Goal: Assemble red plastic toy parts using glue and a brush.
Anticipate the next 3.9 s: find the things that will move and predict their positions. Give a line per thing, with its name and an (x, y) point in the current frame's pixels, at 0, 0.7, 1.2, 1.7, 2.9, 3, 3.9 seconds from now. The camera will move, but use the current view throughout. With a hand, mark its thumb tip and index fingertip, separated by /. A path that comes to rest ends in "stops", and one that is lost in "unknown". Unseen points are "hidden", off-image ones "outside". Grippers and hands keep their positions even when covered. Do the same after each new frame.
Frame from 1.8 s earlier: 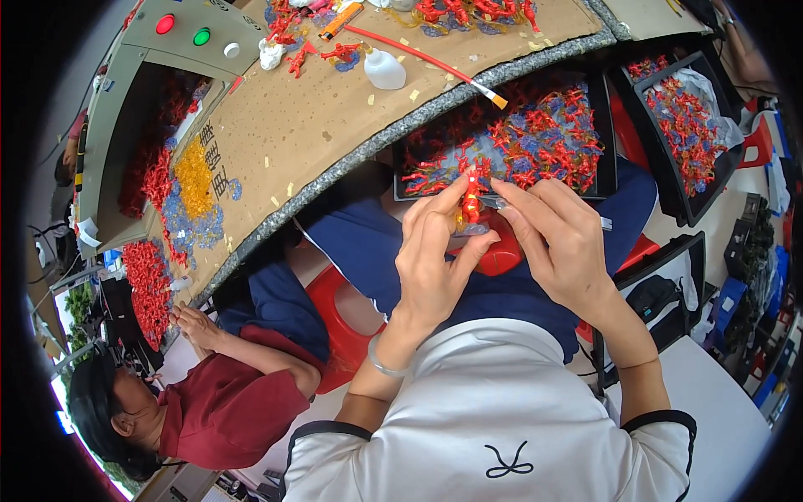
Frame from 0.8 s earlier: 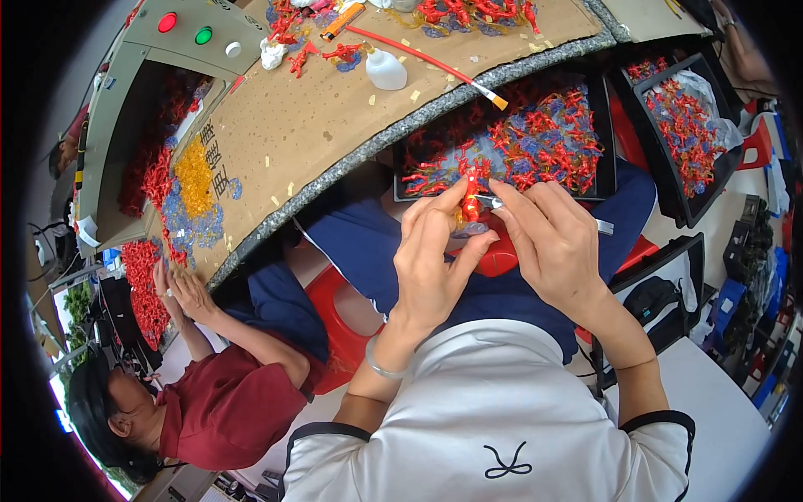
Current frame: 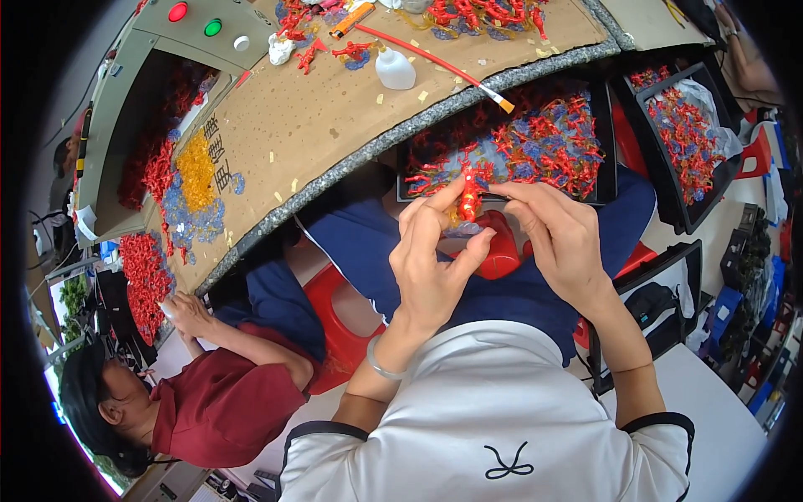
red toy figure with yellow ring and blue base: (468, 206) (473, 203) (480, 205) (482, 208) (488, 210) stops
left hand: (489, 232)/(459, 205) (489, 231)/(465, 215) (492, 234)/(468, 232) (499, 240)/(475, 227) (503, 244)/(480, 227) stops
right hand: (514, 210)/(505, 188) (509, 216)/(492, 184) (514, 215)/(500, 185) (518, 221)/(501, 192) (521, 229)/(506, 196) (522, 226)/(508, 193) (528, 226)/(510, 194)

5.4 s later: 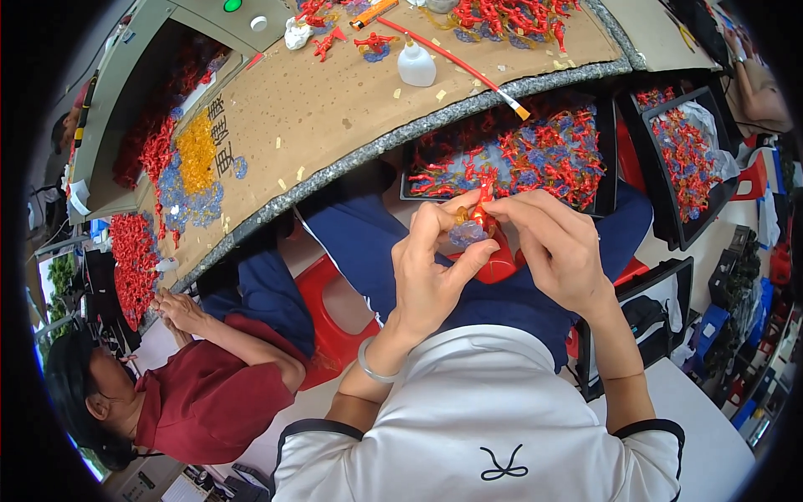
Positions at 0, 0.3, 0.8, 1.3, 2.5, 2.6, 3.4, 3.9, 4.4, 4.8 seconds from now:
red toy figure with yellow ring and blue base: (477, 216) (481, 213) (417, 212) (352, 219) (490, 207) (490, 207) (489, 205) (488, 203) (469, 204) (423, 184)
slim metal utility knife: hidden (509, 227) (414, 137) (343, 81) stops
long red-handled brush: (458, 61) (458, 61) (458, 61) (458, 61) (655, 266) (664, 269) (674, 258) (682, 234) (526, 85) (449, 49)
left hand: (495, 244)/(454, 234) (500, 241)/(458, 232) (445, 242)/(401, 234) (362, 238)/(339, 242) (511, 235)/(469, 230) (507, 236)/(467, 228) (504, 236)/(470, 226) (506, 236)/(461, 228) (492, 238)/(455, 229) (446, 209)/(405, 211)
right hand: (519, 231)/(499, 203) (523, 228)/(499, 214) (430, 138)/(400, 104) (371, 87)/(372, 77) (554, 227)/(572, 230) (562, 222)/(583, 235) (574, 216)/(599, 216) (588, 192)/(603, 190) (546, 153)/(546, 129) (480, 76)/(476, 59)

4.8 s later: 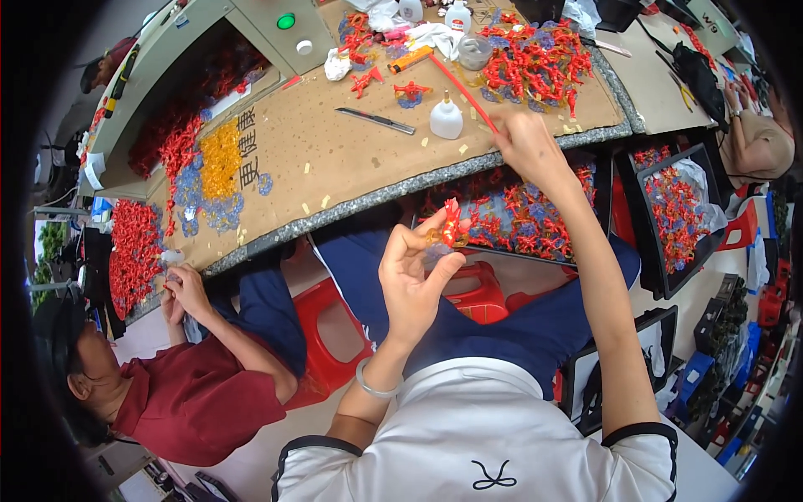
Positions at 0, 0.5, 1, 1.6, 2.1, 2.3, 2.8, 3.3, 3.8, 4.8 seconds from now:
red toy figure with yellow ring and blue base: (447, 230) (458, 217) (470, 235) (472, 252) (477, 256) (475, 255) (481, 253) (475, 235) (455, 233) (447, 222)
left hand: (464, 253)/(429, 252) (472, 246)/(441, 241) (480, 264)/(449, 251) (481, 274)/(453, 267) (487, 283)/(454, 273) (487, 283)/(453, 272) (493, 282)/(460, 271) (486, 261)/(457, 253) (469, 258)/(438, 250) (465, 248)/(432, 242)
right hand: (499, 136)/(497, 120) (544, 98)/(547, 98) (589, 11)/(586, 15) outside/(573, 5) outside/(566, 0) (561, 1)/(564, 2) (568, 7)/(570, 12) (569, 14)/(568, 17) (560, 7)/(561, 14) (559, 5)/(564, 10)

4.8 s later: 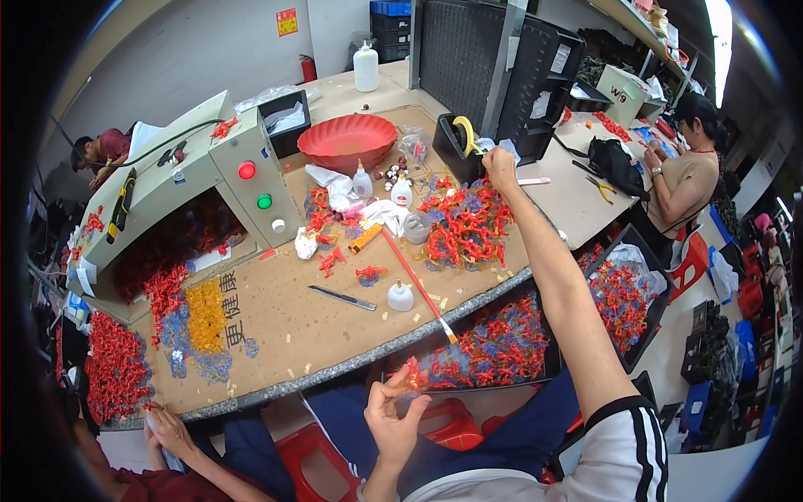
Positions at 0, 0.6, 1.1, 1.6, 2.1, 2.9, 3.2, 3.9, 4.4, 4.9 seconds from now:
red toy figure with yellow ring and blue base: (413, 379) (437, 365) (473, 380) (474, 383) (479, 388) (482, 394) (479, 397) (481, 414) (485, 394) (482, 369)
small piece of yellow masking tape: (479, 151) (498, 295) (478, 378) hidden hidden hidden hidden hidden hidden hidden
left hand: (431, 396)/(404, 396) (451, 382)/(427, 383) (481, 399)/(463, 391) (472, 404)/(465, 398) (481, 409)/(470, 408) (489, 412)/(471, 410) (486, 416)/(461, 403) (473, 411)/(464, 407) (492, 409)/(472, 396) (481, 408)/(459, 384)
right hand: (486, 155)/(490, 158) (502, 296)/(493, 299) (481, 380)/(478, 378) (478, 382)/(484, 377) (484, 383)/(490, 376) (488, 388)/(491, 372) (500, 389)/(489, 371) (495, 422)/(488, 398) (509, 379)/(500, 368) (501, 353)/(496, 351)

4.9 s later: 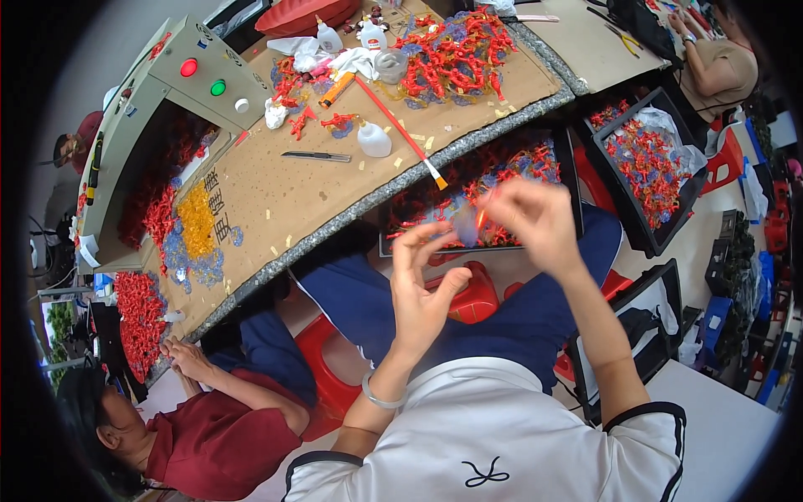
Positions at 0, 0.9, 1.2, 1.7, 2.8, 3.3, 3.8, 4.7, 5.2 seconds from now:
long red-handled brush: (401, 129) (401, 129) (415, 131) (625, 202) (561, 285) (564, 302) (571, 304) (569, 299) (581, 261)
red toy figure with yellow ring and blue base: hidden hidden hidden hidden (470, 267) (473, 277) (477, 283) (481, 291) (486, 293)
left hand: (472, 270)/(442, 238) (443, 224)/(438, 212) (418, 214)/(416, 201) (451, 209)/(454, 193) (466, 274)/(474, 262) (476, 290)/(475, 268) (486, 300)/(471, 271) (488, 304)/(482, 281) (476, 298)/(484, 284)
right hand: (494, 196)/(489, 195) (448, 155)/(450, 146) (424, 135)/(430, 127) (590, 225)/(594, 218) (547, 279)/(540, 268) (523, 295)/(526, 290) (520, 297)/(523, 293) (517, 294)/(519, 290) (544, 273)/(540, 277)

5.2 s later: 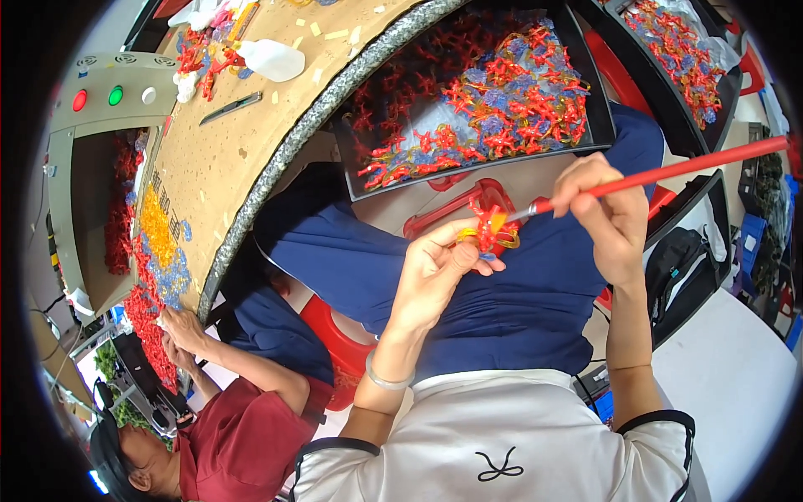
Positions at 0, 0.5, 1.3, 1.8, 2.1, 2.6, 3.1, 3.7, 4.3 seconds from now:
long red-handled brush: (640, 179) (582, 219) (563, 218) (572, 209) (601, 243) (616, 259) (624, 261) outside (479, 163)
red toy figure with yellow ring and blue base: (489, 233) (481, 226) (477, 225) (465, 214) (459, 210) (457, 212) (461, 209) (355, 217) (390, 204)
left hand: (474, 244)/(485, 219) (495, 248)/(473, 200) (475, 236)/(473, 195) (468, 231)/(452, 187) (461, 228)/(443, 182) (458, 230)/(437, 183) (458, 225)/(444, 180) (357, 233)/(335, 196) (398, 221)/(370, 182)
right hand: (574, 200)/(568, 206) (537, 190)/(532, 185) (507, 213)/(541, 209) (538, 182)/(529, 165) (565, 246)/(533, 219) (518, 245)/(523, 233) (515, 247)/(524, 243) outside (446, 151)/(415, 152)

